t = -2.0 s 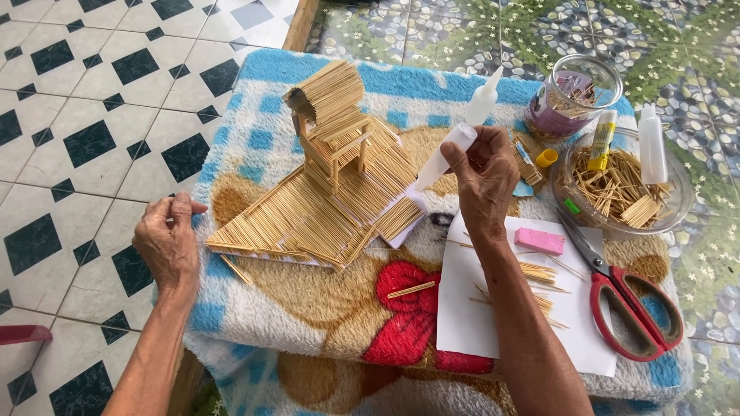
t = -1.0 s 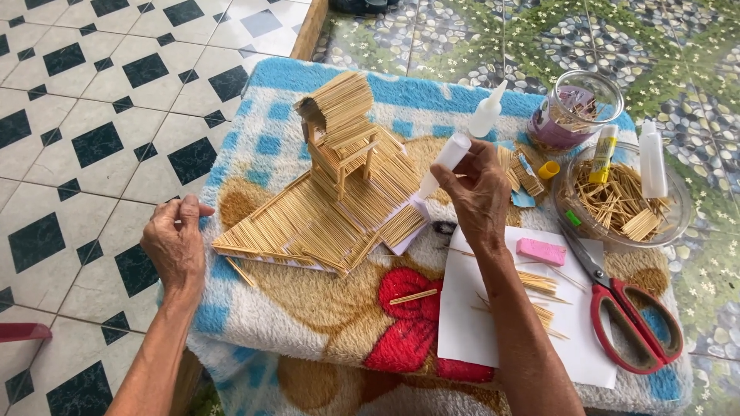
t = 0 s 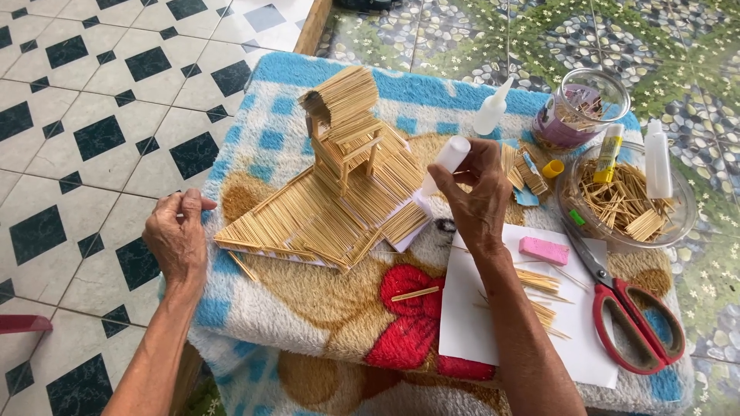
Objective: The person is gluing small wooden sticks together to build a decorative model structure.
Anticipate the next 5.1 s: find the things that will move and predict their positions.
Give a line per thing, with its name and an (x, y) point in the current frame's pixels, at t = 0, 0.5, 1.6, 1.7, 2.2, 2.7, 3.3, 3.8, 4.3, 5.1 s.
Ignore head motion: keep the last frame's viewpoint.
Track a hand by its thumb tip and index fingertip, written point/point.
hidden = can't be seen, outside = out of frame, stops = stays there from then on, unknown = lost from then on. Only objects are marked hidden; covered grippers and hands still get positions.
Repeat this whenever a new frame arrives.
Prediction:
translucent white glue bottle: (446, 164) (445, 164) (444, 164) (443, 164) (452, 160) (462, 152) (474, 151) (552, 125) (691, 152) (619, 194)
right hand: (433, 164)/(462, 148) (433, 165)/(461, 148) (430, 163)/(462, 148) (430, 164)/(461, 148) (448, 159)/(469, 146) (466, 153)/(481, 128) (482, 148)/(492, 126) (569, 129)/(582, 100) (700, 142)/(734, 123) (621, 175)/(625, 166)

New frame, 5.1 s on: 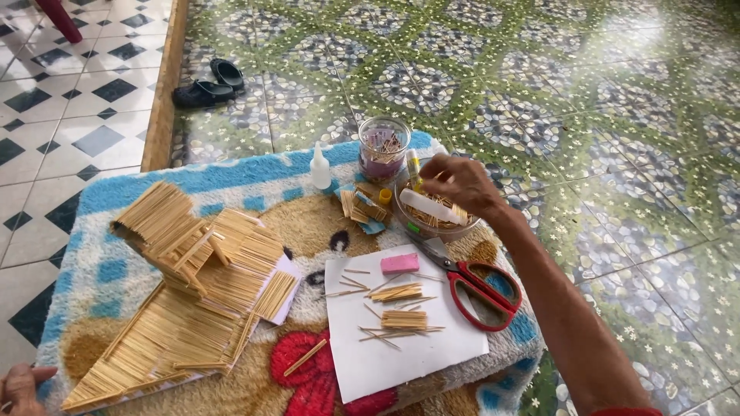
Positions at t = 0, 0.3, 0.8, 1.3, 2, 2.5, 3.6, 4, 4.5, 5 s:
translucent white glue bottle: (439, 148) (445, 154) (433, 149) (313, 234) (280, 238) stops
left hand: (19, 360)/(52, 366) (21, 358)/(51, 368) (27, 372)/(51, 362) (11, 369)/(47, 373) (16, 366)/(45, 375) (11, 367)/(44, 372) (8, 369)/(43, 375) stops
right hand: (424, 186)/(424, 178) (438, 172)/(458, 161) (444, 159)/(444, 143) (316, 234)/(323, 195) (273, 238)/(289, 208) (273, 235)/(293, 209) (276, 246)/(281, 207) (272, 247)/(286, 215) (269, 241)/(292, 216) (269, 241)/(292, 218)

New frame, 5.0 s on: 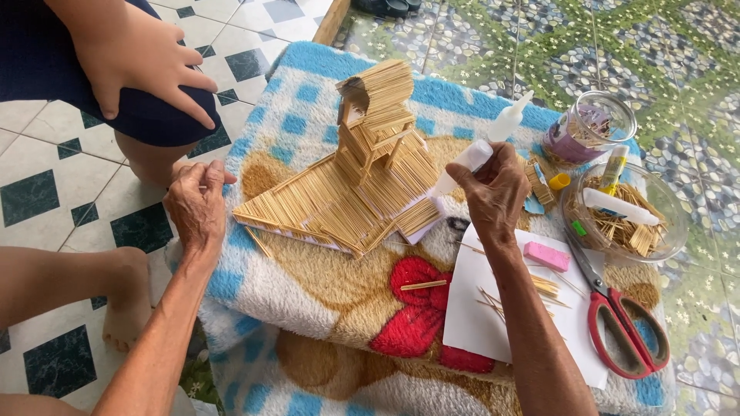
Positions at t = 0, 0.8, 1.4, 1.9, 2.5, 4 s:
translucent white glue bottle: (464, 168) (461, 165) (478, 167) (467, 167) (482, 170) (661, 197)
right hand: (446, 164)/(479, 153) (444, 165)/(474, 148) (477, 173)/(507, 138) (461, 179)/(492, 141) (471, 176)/(507, 142) (670, 203)/(653, 188)

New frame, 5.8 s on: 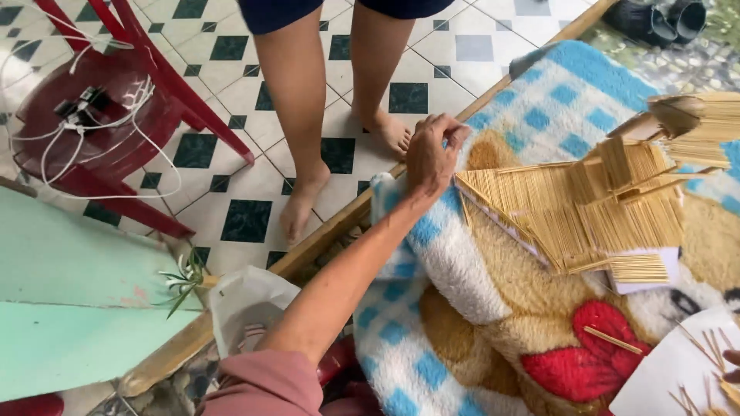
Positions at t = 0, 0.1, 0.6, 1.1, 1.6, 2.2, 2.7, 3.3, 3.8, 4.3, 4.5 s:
yellow glue stick: hidden hidden (725, 290) outside (720, 258) (730, 259) (728, 256) (716, 253) (714, 253) (719, 269) (718, 260)
left hand: (468, 130)/(461, 138) (470, 137)/(463, 145) (463, 141)/(454, 155) (461, 135)/(453, 154) (466, 135)/(459, 153) stops

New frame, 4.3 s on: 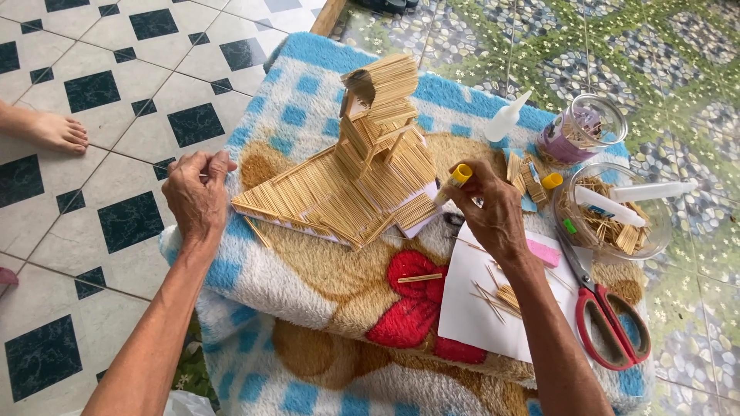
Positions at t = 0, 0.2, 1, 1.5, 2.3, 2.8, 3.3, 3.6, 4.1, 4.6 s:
translucent white glue bottle: (609, 206) (609, 206) (609, 206) (609, 206) (609, 206) (609, 206) (609, 206) (609, 206) (604, 200) (601, 179)
yellow glue stick: (452, 185) (450, 177) (446, 170) (447, 177) (501, 183) (722, 204) (718, 209) (696, 209) outside outside
left hand: (221, 146)/(230, 168) (222, 145)/(231, 169) (222, 146)/(231, 168) (223, 148)/(230, 169) (214, 159)/(224, 164) (209, 156)/(221, 170) (201, 156)/(214, 170) stops
right hand: (449, 187)/(455, 169) (446, 181)/(453, 164) (438, 176)/(442, 158) (440, 183)/(441, 164) (465, 194)/(470, 168) (652, 209)/(658, 201) (658, 209)/(662, 207) (650, 209)/(651, 203) (605, 207)/(598, 193) (605, 184)/(601, 169)

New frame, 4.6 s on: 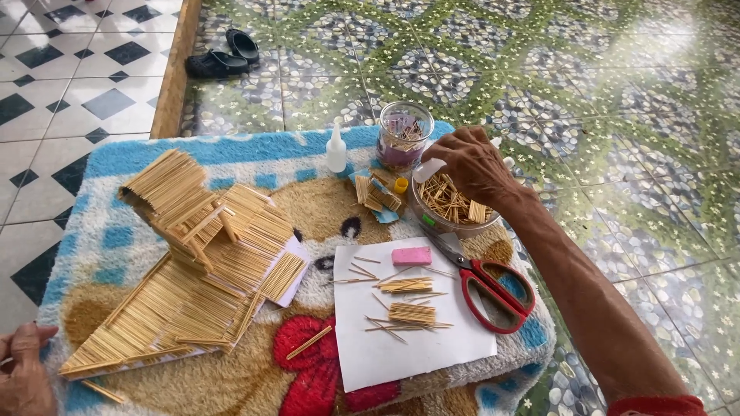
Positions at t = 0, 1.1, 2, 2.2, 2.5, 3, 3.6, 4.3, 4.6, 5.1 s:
translucent white glue bottle: (430, 169) (457, 155) (454, 137) (447, 160) (434, 171) stops
translucent white glue bottle: (494, 143) (494, 143) (494, 143) (494, 143) (494, 143) (494, 143) (494, 143) (481, 110) (443, 94) (401, 114)
right hand: (435, 172)/(426, 161) (469, 143)/(464, 129) (451, 153)/(458, 139) (442, 173)/(449, 170) (427, 179)/(440, 176) (498, 145)/(510, 151) (487, 149)/(491, 155) (488, 102)/(489, 104) (443, 90)/(458, 84) (399, 109)/(407, 112)

